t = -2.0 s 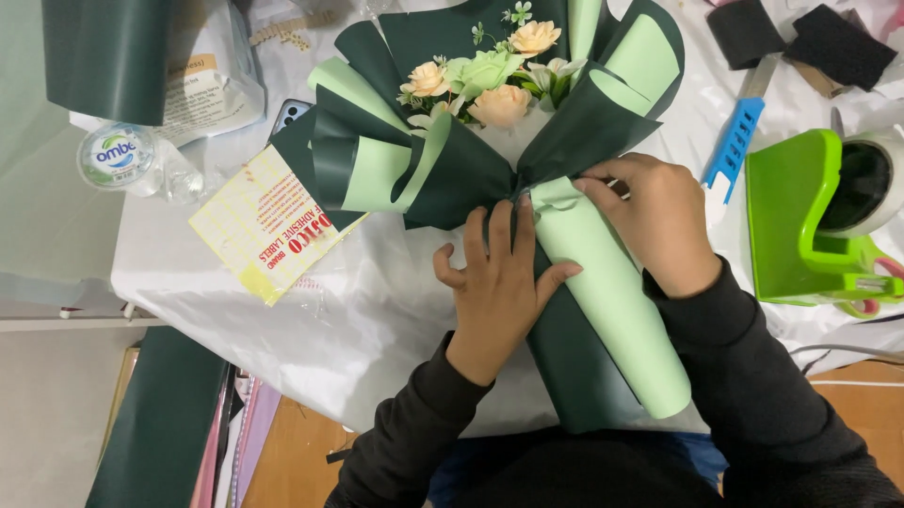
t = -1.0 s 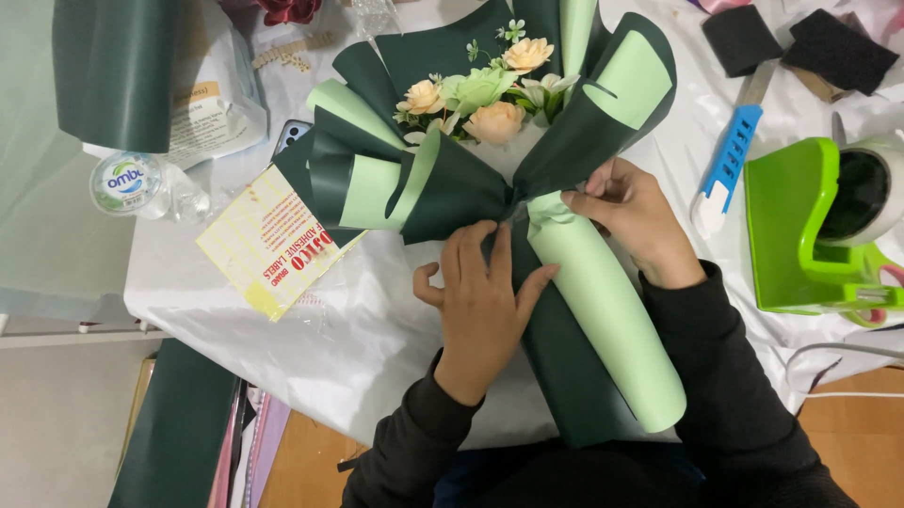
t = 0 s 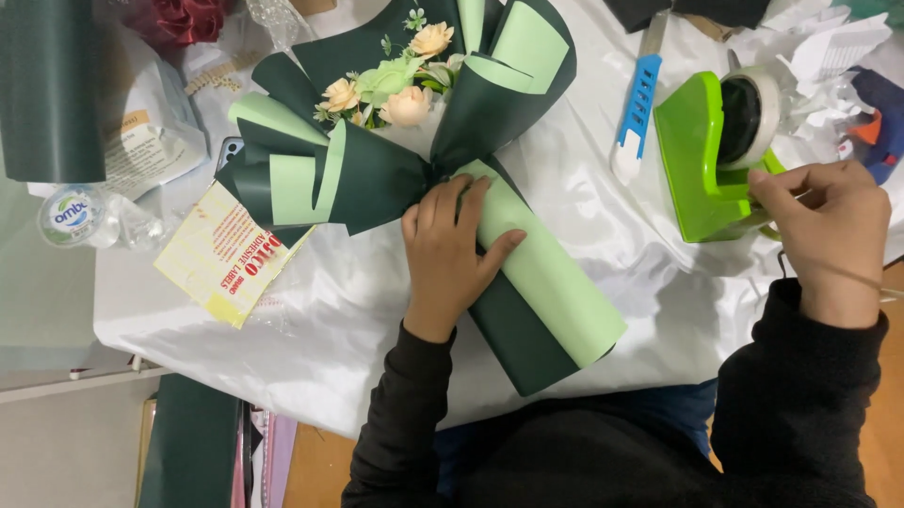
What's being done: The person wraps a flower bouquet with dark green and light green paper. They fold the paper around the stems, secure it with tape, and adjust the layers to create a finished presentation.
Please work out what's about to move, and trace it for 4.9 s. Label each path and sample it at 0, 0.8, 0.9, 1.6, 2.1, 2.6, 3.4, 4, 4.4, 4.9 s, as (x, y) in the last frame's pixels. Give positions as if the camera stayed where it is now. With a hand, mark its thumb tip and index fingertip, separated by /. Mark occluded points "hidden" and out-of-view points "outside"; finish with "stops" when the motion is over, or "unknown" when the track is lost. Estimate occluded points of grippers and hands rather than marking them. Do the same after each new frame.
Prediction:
left hand: (520, 230)/(487, 184) (516, 236)/(486, 186) (517, 233)/(488, 185) (527, 238)/(486, 180) (523, 236)/(479, 180) (521, 239)/(476, 176) (525, 239)/(473, 180) (527, 240)/(474, 180) (531, 236)/(478, 179) (503, 231)/(461, 183)
right hand: (760, 173)/(765, 190) (769, 253)/(764, 279) (778, 253)/(764, 275) (696, 258)/(681, 279) (481, 164)/(470, 168) (480, 163)/(492, 165) (482, 156)/(505, 156) (496, 157)/(503, 166) (507, 168)/(508, 170) (506, 169)/(484, 153)

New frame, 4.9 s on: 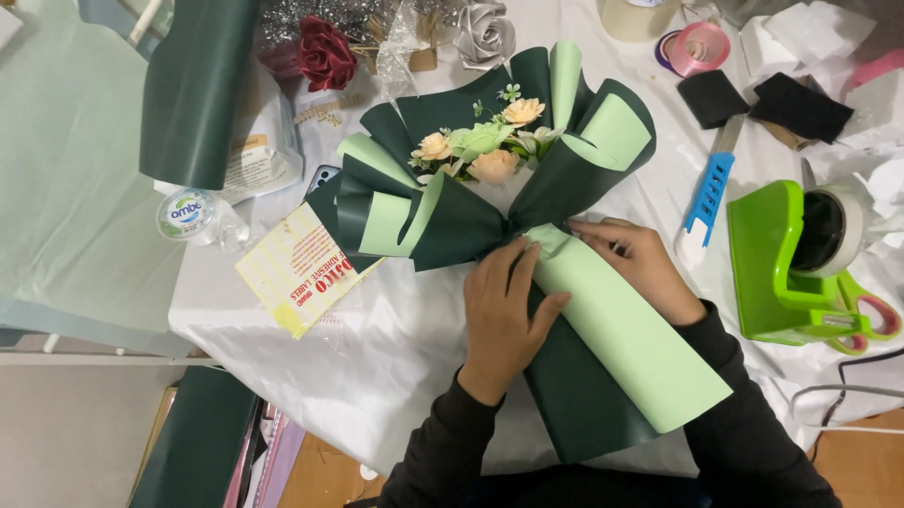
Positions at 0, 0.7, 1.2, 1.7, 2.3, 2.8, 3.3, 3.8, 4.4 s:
flower bouquet wrapped in green paper: (511, 229) (510, 225) (511, 225) (515, 233) (512, 229) (519, 248) (512, 242) (512, 242) (520, 244)
left hand: (574, 297)/(538, 246) (532, 288)/(499, 251) (545, 287)/(512, 251) (579, 305)/(572, 262) (640, 385)/(629, 314) (684, 438)/(687, 353) (457, 309)/(458, 303) (450, 297)/(440, 287) (586, 400)/(510, 348)
right hand: (580, 239)/(561, 222) (588, 242)/(568, 229) (589, 243)/(571, 237) (682, 445)/(679, 409) (645, 457)/(641, 431) (776, 426)/(740, 419) (668, 483)/(680, 476) (601, 457)/(554, 432) (710, 432)/(701, 409)

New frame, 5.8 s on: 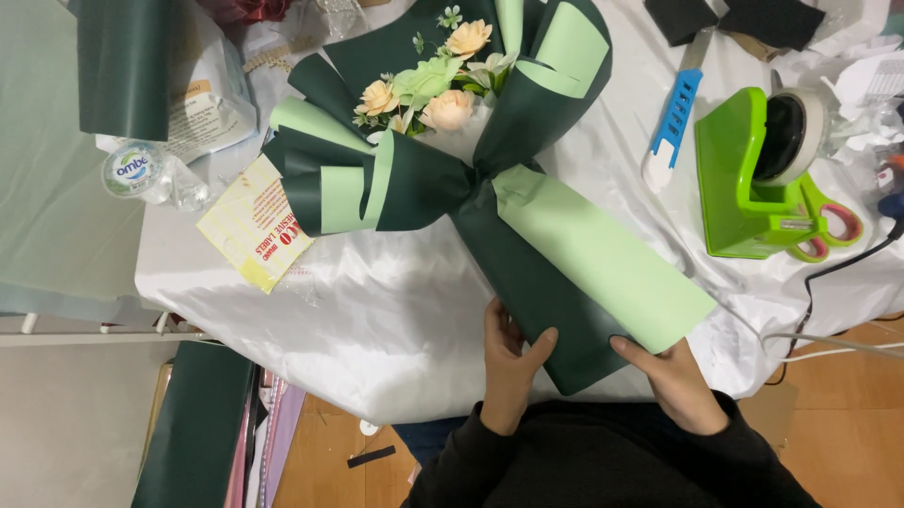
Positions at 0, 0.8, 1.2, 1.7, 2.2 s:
flower bouquet wrapped in green paper: (477, 175) (561, 128) (488, 129) stops
two-sided green paper sheet: hidden (412, 154) (404, 227) (314, 258) (571, 263)
left hand: (548, 328)/(515, 284) (478, 229)/(428, 185) (388, 302)/(395, 289) (325, 328)/(287, 327) (464, 356)/(487, 304)
right hand: (615, 340)/(635, 281) (654, 333)/(659, 283) (603, 305)/(615, 256) (631, 421)/(602, 370) (595, 310)/(635, 223)

